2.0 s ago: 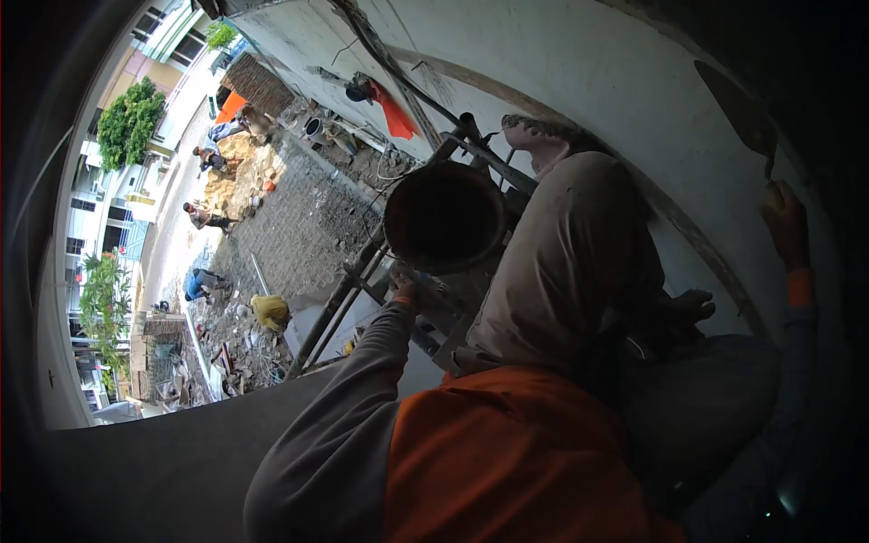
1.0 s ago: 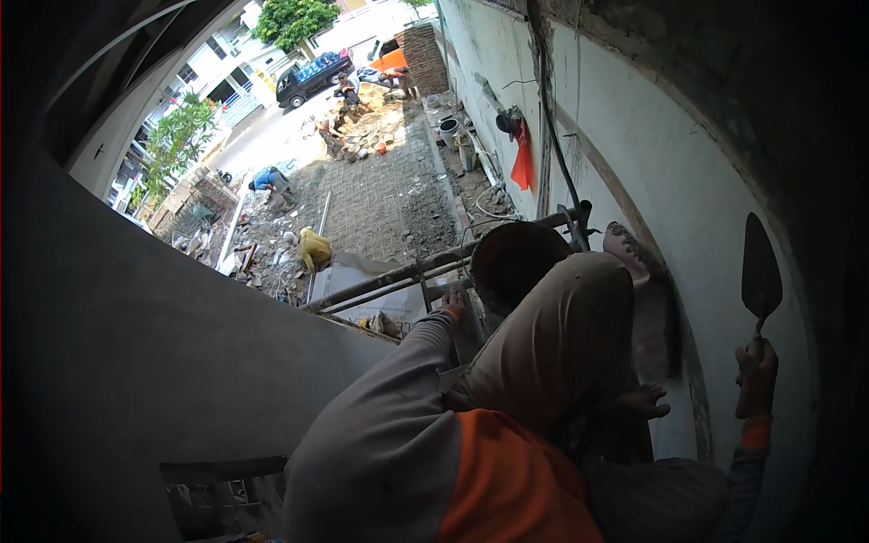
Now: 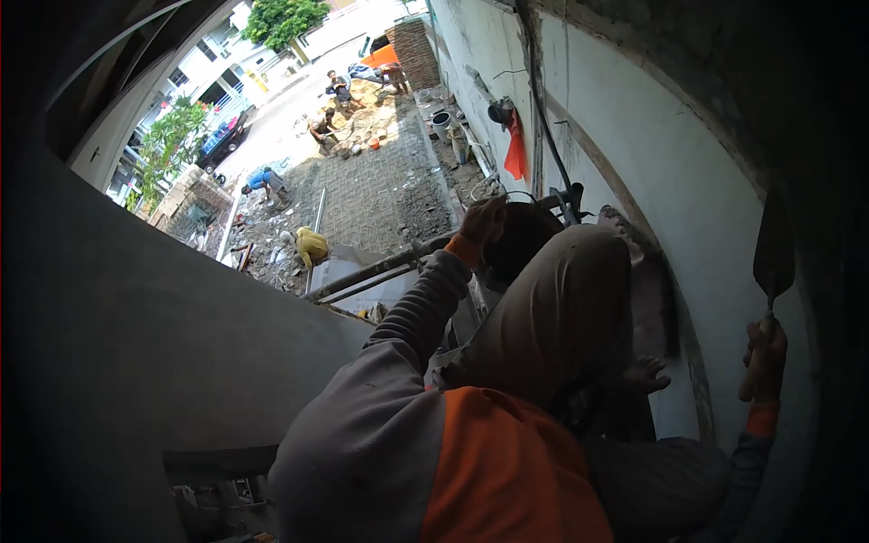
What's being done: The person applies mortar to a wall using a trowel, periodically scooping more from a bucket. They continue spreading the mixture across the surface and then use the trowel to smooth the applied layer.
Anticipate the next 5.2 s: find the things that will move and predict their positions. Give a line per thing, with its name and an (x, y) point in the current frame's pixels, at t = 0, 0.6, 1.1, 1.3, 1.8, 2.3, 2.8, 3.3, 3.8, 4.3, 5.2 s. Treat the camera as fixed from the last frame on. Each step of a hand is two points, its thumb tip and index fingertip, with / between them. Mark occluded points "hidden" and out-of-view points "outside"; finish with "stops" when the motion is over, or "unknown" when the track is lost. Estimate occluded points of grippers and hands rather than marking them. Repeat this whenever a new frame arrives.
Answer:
pointed steel trowel with wooden handle: (774, 258) (809, 294) (807, 283) (790, 262) (769, 242) (743, 240) (710, 145) (711, 153) (713, 156) (713, 158) (709, 165)
dark mortar bucket with wire handle: (521, 238) (577, 204) (590, 203) (583, 203) (579, 207) (581, 224) (574, 186) (579, 198) stops
left hand: (499, 194)/(499, 216) (587, 127)/(564, 135) (594, 163)/(588, 173) (582, 186)/(578, 178) (604, 187)/(595, 190) (626, 222)/(616, 207) (622, 218)/(619, 215) (609, 196)/(600, 193) (565, 186)/(557, 185) (573, 180)/(571, 178) (551, 153)/(530, 162)
right hand: (754, 322)/(758, 332) (777, 348)/(778, 357) (778, 335)/(778, 342) (767, 310)/(767, 317) (746, 303)/(747, 310) (758, 295)/(764, 289) (742, 195)/(748, 187) (747, 199)/(752, 192) (751, 203)/(756, 197) stops

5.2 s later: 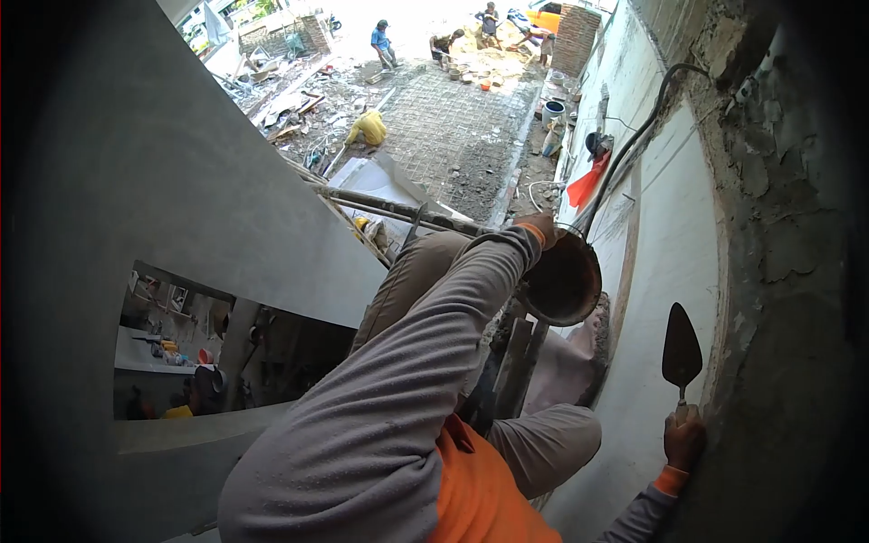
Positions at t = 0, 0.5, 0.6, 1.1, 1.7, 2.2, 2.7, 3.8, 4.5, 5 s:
pointed steel trowel with wooden handle: (682, 356) (682, 355) (684, 355) (695, 350) (629, 321) (590, 305) (589, 321) (592, 312) (577, 312) (565, 308)
dark mortar bucket with wire handle: (558, 278) (558, 275) (559, 277) (571, 282) (570, 291) (550, 282) (555, 284) (561, 282) stops
left hand: (564, 231)/(545, 222) (554, 215)/(528, 221) (554, 220)/(529, 223) (575, 231)/(551, 239) (601, 247)/(577, 254) (591, 243)/(569, 243) (599, 266)/(583, 261) (600, 252)/(581, 248) (605, 251)/(588, 249) (604, 254)/(590, 250)
right hand: (675, 416)/(685, 415) (675, 416)/(685, 415) (675, 416)/(684, 415) (672, 407)/(680, 409) (591, 353)/(593, 361) (563, 355)/(574, 356) (566, 358)/(575, 355) (572, 333)/(579, 328) (554, 332)/(560, 326) (543, 323)/(552, 318)

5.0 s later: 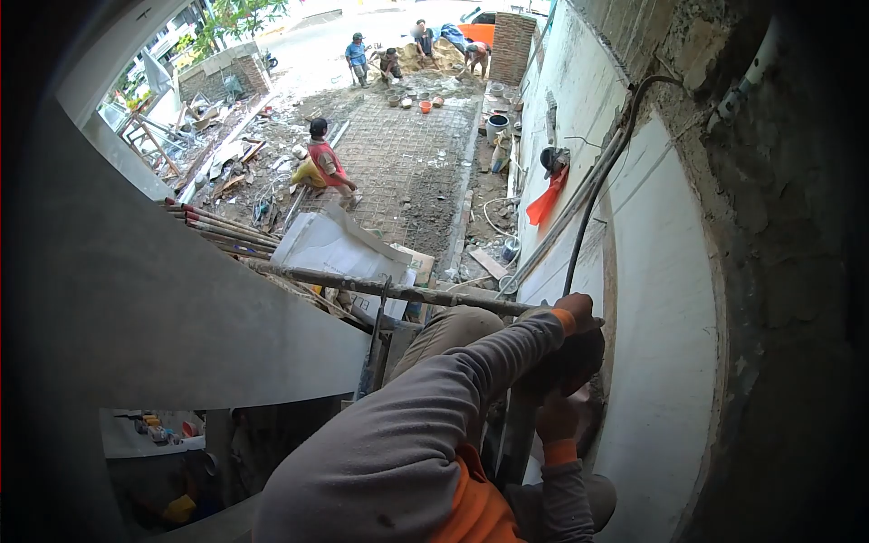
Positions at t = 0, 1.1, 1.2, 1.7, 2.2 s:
pointed steel trowel with wooden handle: (563, 383) (559, 398) (564, 397) (577, 390) (596, 383)
right hand: (543, 402)/(551, 394) (539, 423)/(545, 417) (545, 423)/(551, 416) (543, 421)/(546, 412) (578, 407)/(587, 401)

